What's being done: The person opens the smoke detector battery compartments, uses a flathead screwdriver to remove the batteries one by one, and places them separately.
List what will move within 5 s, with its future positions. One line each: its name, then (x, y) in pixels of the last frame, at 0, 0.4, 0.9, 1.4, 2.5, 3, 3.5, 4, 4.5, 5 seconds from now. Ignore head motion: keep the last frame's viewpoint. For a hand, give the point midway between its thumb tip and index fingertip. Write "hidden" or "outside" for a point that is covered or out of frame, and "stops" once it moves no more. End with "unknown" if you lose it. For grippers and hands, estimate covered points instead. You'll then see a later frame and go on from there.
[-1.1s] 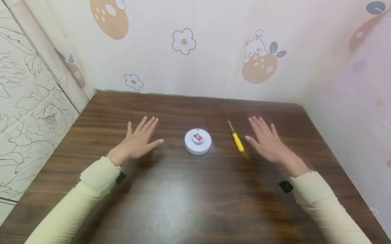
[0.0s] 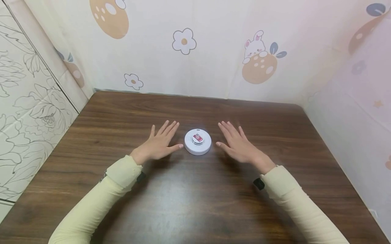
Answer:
left hand: (186, 134) (191, 136) (196, 139) (200, 141) (199, 141) (199, 142) (200, 140) (197, 140) (196, 139) (196, 137)
right hand: (224, 133) (217, 136) unknown

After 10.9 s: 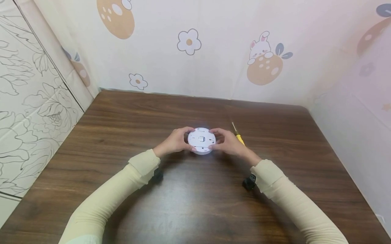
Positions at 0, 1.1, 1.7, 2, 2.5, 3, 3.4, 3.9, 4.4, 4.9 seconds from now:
white oblong cover plate: (202, 139) (202, 139) (202, 139) (202, 139) (202, 139) (202, 139) (204, 139) (207, 134) (211, 126) (216, 120)
right hand: (215, 140) (215, 139) (215, 139) (214, 139) (215, 139) (215, 138) (217, 133) (221, 129) (226, 123) (231, 117)

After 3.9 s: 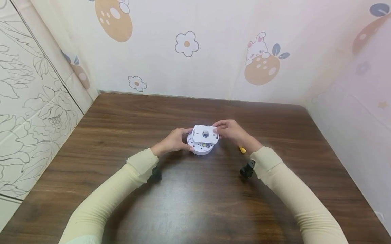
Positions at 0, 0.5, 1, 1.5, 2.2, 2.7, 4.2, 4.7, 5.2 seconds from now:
white oblong cover plate: (205, 134) (210, 126) (214, 120) (216, 119) (218, 118) (218, 117) (216, 120) stops
right hand: (219, 129) (224, 123) (229, 118) (231, 117) (232, 116) (233, 115) (231, 118) stops

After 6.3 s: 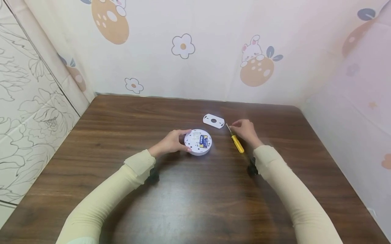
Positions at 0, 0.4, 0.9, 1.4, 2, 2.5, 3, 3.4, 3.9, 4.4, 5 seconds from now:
left hand: (197, 140) (197, 140) (197, 140) (197, 140) (197, 141) (197, 141) (197, 141) (197, 142) (196, 142) (193, 144) (190, 147)
right hand: (238, 126) (238, 130) (240, 134) (241, 139) (241, 143) (242, 140) (240, 139) (238, 139) (237, 139) (236, 141) (235, 142)

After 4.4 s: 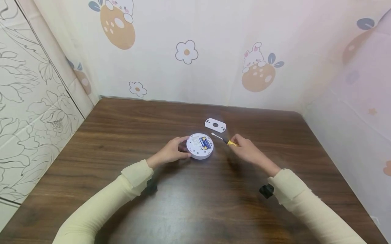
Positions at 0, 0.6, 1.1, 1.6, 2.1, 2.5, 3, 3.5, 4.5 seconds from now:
yellow-handled flathead screwdriver: (230, 143) (230, 144) (229, 145) (228, 143) (223, 138) (222, 137) (220, 137) (224, 139) (228, 144)
right hand: (237, 144) (237, 146) (235, 146) (235, 145) (234, 142) (233, 140) (229, 138) (236, 142) (233, 145)

